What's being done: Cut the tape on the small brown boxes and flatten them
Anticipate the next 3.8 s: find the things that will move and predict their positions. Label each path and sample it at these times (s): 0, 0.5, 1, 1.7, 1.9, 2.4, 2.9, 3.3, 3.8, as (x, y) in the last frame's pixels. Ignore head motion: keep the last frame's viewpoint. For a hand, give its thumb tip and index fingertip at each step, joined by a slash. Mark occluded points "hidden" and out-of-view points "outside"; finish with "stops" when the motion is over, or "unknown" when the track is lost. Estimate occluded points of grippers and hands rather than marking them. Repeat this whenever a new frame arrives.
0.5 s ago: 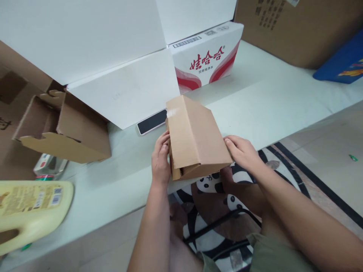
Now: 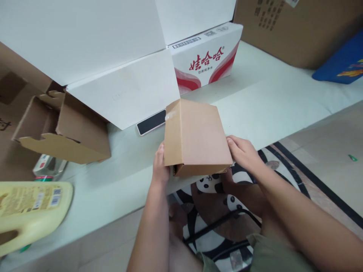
left hand: (163, 145)/(173, 141) (154, 145)/(164, 139) (157, 143)/(160, 148) (157, 143)/(163, 145) (157, 143)/(164, 144) (157, 143)/(164, 143) (157, 144)/(164, 143) (157, 144)/(164, 144) (157, 145)/(164, 149)
right hand: (227, 139)/(225, 149) (239, 137)/(224, 133) (236, 144)/(222, 139) (236, 142)/(221, 148) (236, 142)/(222, 149) (236, 142)/(221, 148) (235, 142)/(220, 149) (235, 142)/(219, 147) (237, 139)/(227, 144)

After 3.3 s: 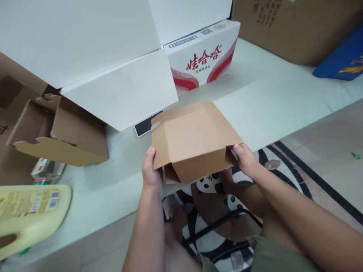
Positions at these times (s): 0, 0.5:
right hand: (232, 143)/(217, 149) (234, 141)/(225, 145)

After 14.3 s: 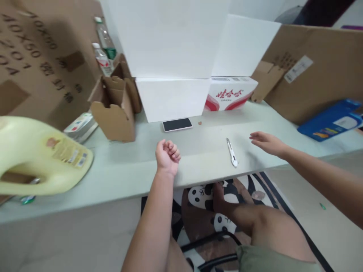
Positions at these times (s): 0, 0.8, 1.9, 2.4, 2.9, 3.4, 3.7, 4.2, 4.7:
small brown box with notched flaps: (113, 110) (117, 112) (210, 148) (212, 149) (212, 150) (210, 150) (209, 151) (207, 153) (213, 151)
left hand: (166, 140)/(168, 150) (133, 150)/(124, 152) (188, 126)/(182, 123) (192, 127)/(184, 125) (190, 131)/(182, 130) (189, 130)/(179, 122) (193, 132)/(176, 121) (186, 131)/(178, 126) (183, 129)/(184, 126)
right hand: (251, 140)/(248, 137) (127, 119)/(116, 108) unknown

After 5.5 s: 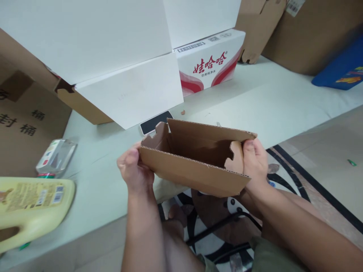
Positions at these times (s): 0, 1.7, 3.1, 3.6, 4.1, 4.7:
small brown box with notched flaps: (195, 159) (200, 161) (199, 161) (199, 161) (200, 161) (197, 166)
left hand: (134, 147)/(145, 143) (156, 151)/(167, 157) (155, 152)/(167, 157) (156, 152)/(167, 156) (159, 147)/(157, 140) (160, 148)/(164, 141)
right hand: (247, 138)/(235, 142) (238, 143)/(232, 145) unknown

